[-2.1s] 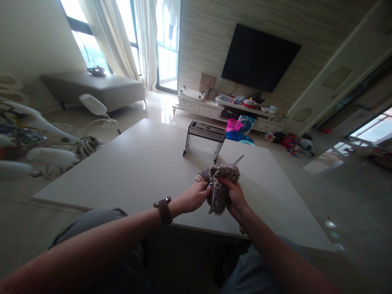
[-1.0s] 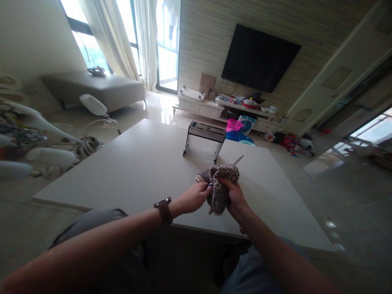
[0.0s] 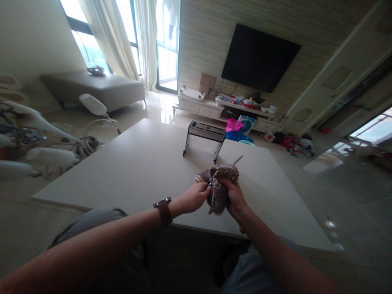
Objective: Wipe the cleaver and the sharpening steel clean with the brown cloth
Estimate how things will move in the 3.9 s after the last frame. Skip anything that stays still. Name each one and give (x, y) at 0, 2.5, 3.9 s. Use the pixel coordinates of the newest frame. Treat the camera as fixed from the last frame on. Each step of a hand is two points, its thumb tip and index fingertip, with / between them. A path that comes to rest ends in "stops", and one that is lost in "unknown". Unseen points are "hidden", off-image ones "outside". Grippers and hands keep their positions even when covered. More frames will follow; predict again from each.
sharpening steel with black handle: (218, 178) (224, 178) (227, 182)
brown patterned cloth: (219, 184) (240, 170) (257, 166)
left hand: (213, 186)/(209, 196) (218, 187)/(210, 196) (220, 191)/(212, 200)
right hand: (219, 178)/(220, 175) (239, 166)/(238, 164) (260, 161)/(257, 158)

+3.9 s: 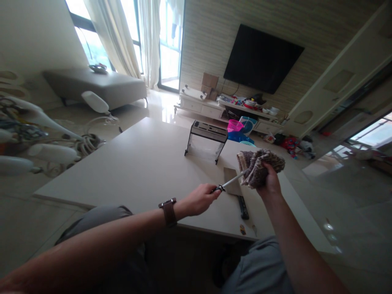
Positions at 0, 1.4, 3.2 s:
sharpening steel with black handle: (230, 182) (231, 180) (224, 174)

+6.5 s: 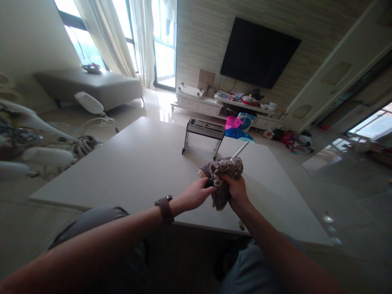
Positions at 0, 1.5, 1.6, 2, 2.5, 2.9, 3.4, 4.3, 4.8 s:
brown patterned cloth: (222, 177) hidden (249, 164) (218, 176) (220, 178) (220, 180) (219, 180) (219, 181) (252, 165)
left hand: (215, 188)/(216, 188) (215, 193)/(209, 195) (216, 191)/(209, 192) (213, 194)/(208, 194) (214, 192)/(215, 194) (214, 191)/(215, 194) (213, 193)/(215, 194) (213, 193)/(214, 195) (220, 188)/(216, 190)

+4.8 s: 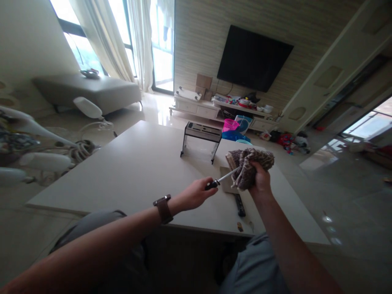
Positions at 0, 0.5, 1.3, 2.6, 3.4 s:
sharpening steel with black handle: (225, 176) (220, 172) (216, 179) (215, 168) (217, 174)
brown patterned cloth: (248, 167) (242, 170) (217, 182) hidden (218, 180)
left hand: (218, 189)/(214, 192) (217, 185)/(210, 190) (215, 184)/(208, 195) (211, 178)/(208, 187) (214, 183)/(209, 193)
right hand: (250, 161)/(252, 159) (244, 163)/(243, 162) (216, 178)/(219, 174) unknown

